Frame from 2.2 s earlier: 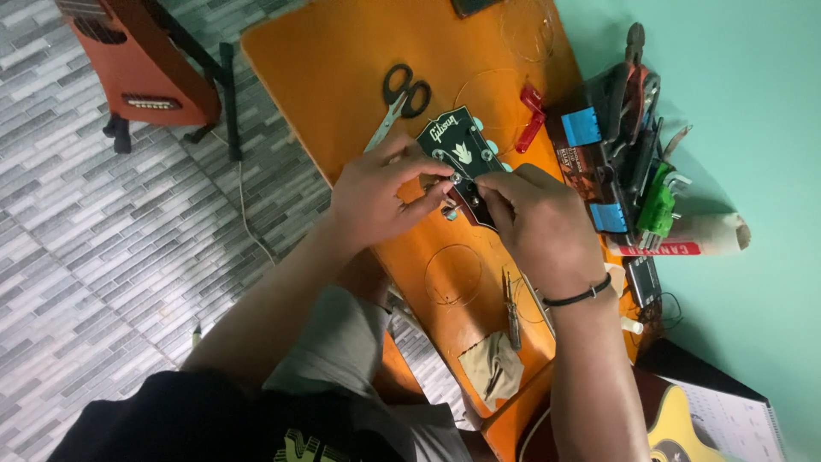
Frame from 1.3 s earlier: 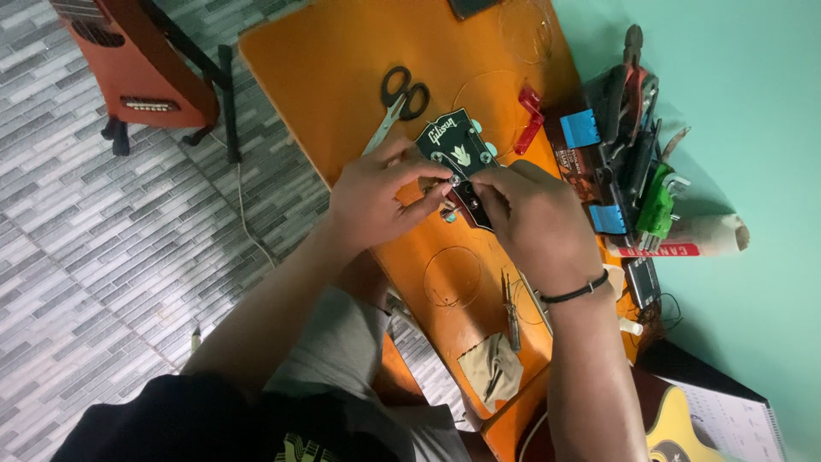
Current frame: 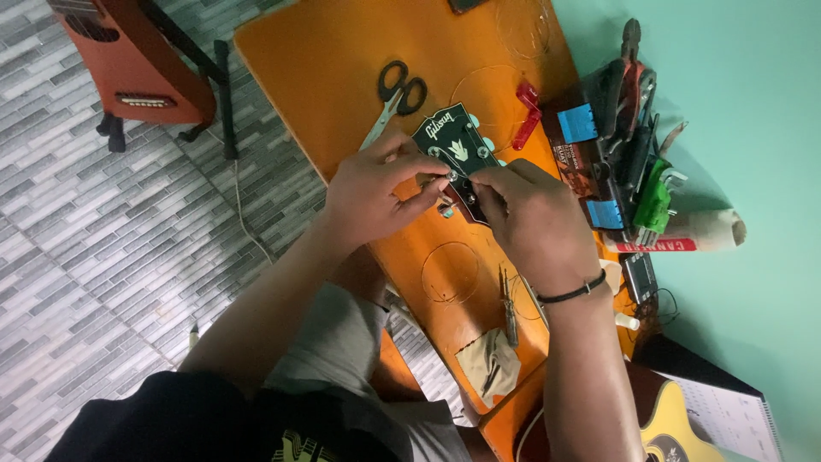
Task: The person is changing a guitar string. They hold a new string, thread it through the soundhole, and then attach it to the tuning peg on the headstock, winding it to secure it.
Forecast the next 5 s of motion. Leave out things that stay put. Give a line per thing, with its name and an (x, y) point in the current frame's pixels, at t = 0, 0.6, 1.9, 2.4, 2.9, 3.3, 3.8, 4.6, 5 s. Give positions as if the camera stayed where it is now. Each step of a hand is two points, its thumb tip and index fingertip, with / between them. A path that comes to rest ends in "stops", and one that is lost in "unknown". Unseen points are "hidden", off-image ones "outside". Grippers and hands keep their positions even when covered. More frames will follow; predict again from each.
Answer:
thin metal guitar string: (463, 177) (464, 177) (462, 171) (460, 171) (460, 170) (464, 171) (463, 169) (460, 188) (450, 187)
left hand: (440, 181)/(447, 167) (445, 182)/(452, 167) (443, 183)/(451, 164) (442, 184)/(449, 166) (441, 183)/(448, 166) (440, 181)/(450, 165) (442, 183)/(453, 164) (443, 193)/(452, 168) (434, 191)/(442, 183)
right hand: (485, 185)/(475, 180) (486, 186)/(477, 179) (477, 172)/(471, 167) (477, 172)/(472, 170) (477, 172)/(470, 169) (479, 168)/(475, 165) (479, 168)/(475, 160) (479, 191)/(478, 191) (458, 194)/(460, 194)

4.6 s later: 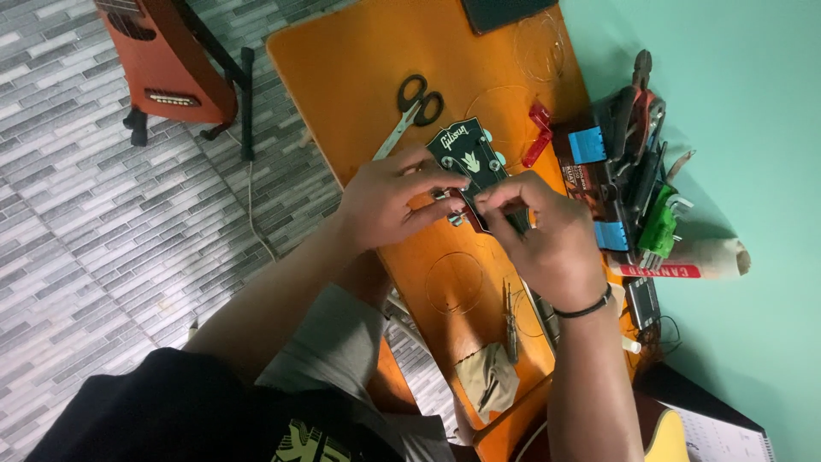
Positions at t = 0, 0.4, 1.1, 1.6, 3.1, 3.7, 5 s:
left hand: (454, 202)/(465, 178) (445, 200)/(454, 192) (450, 191)/(458, 182) (448, 191)/(454, 175) stops
right hand: (489, 202)/(489, 201) (469, 203)/(471, 203) (486, 200)/(475, 190) (507, 201)/(491, 188) (500, 198)/(485, 185) stops

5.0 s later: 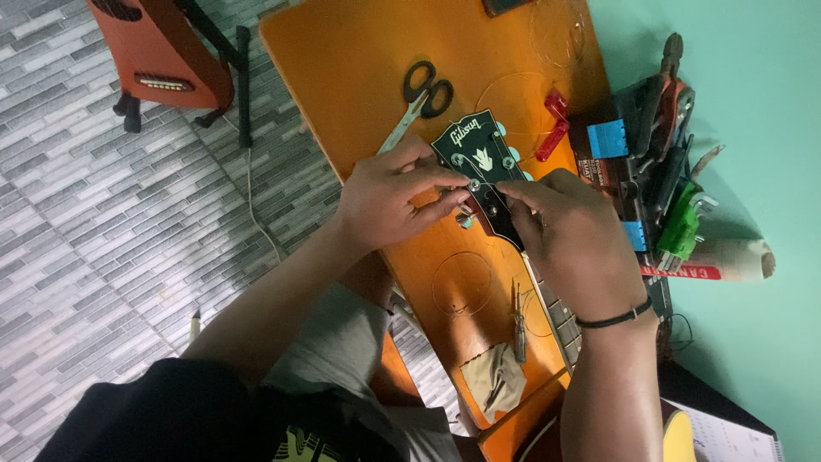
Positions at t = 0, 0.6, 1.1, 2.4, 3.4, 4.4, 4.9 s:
thin metal guitar string: (486, 185) (486, 185) (486, 185) (481, 187) (484, 195) (485, 215) (493, 220)
right hand: (520, 199)/(504, 182) (522, 205)/(504, 187) (525, 205)/(508, 185) (515, 205)/(499, 190) (499, 201)/(500, 189) (514, 229)/(524, 214) (518, 245)/(535, 227)

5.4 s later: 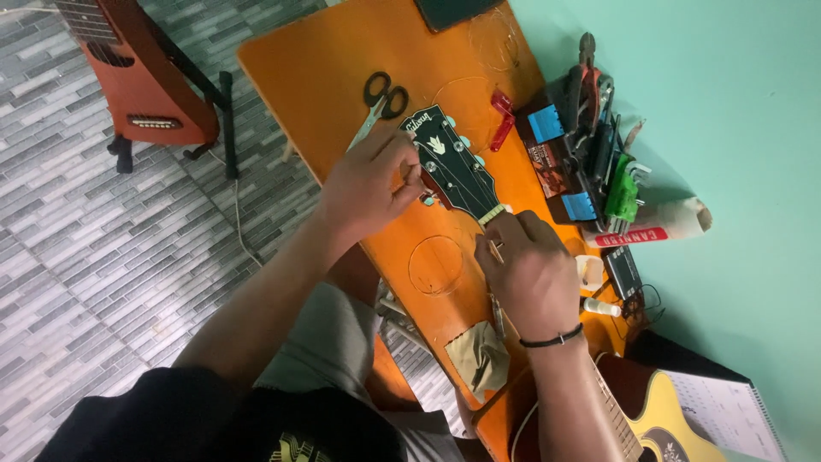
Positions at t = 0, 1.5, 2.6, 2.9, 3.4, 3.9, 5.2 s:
right hand: (486, 238)/(495, 241) (505, 261)/(511, 269) (501, 266)/(511, 267) (508, 268)/(509, 276) (512, 253)/(517, 261) (509, 249)/(513, 260) (468, 194)/(471, 196)

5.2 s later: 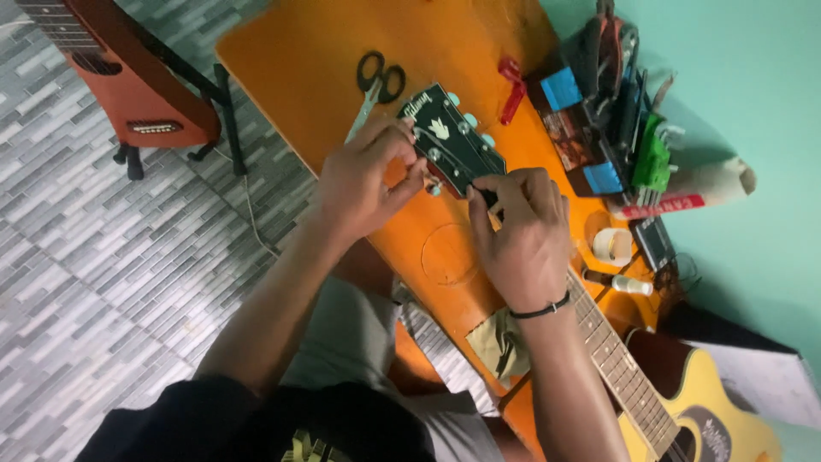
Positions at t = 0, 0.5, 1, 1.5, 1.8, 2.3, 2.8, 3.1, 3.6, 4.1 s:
thin metal guitar string: (454, 176) (447, 170) (452, 167) (456, 167) (448, 167) (449, 159) (447, 156) stops
left hand: (426, 163)/(406, 168) (419, 157)/(403, 164) (425, 163)/(410, 162) (423, 155)/(413, 156) (423, 156)/(413, 161) (420, 165)/(408, 161) (428, 161)/(419, 164) (427, 161)/(421, 162) (426, 162)/(423, 154) (418, 167)/(413, 159)
right hand: (476, 185)/(480, 186) (477, 188)/(476, 193) (486, 183)/(485, 188) (486, 181)/(487, 183) (468, 177)/(469, 173) (474, 164)/(474, 170) (468, 160)/(465, 166) (455, 151)/(451, 156) (477, 155)/(471, 157) (466, 160)/(464, 154)

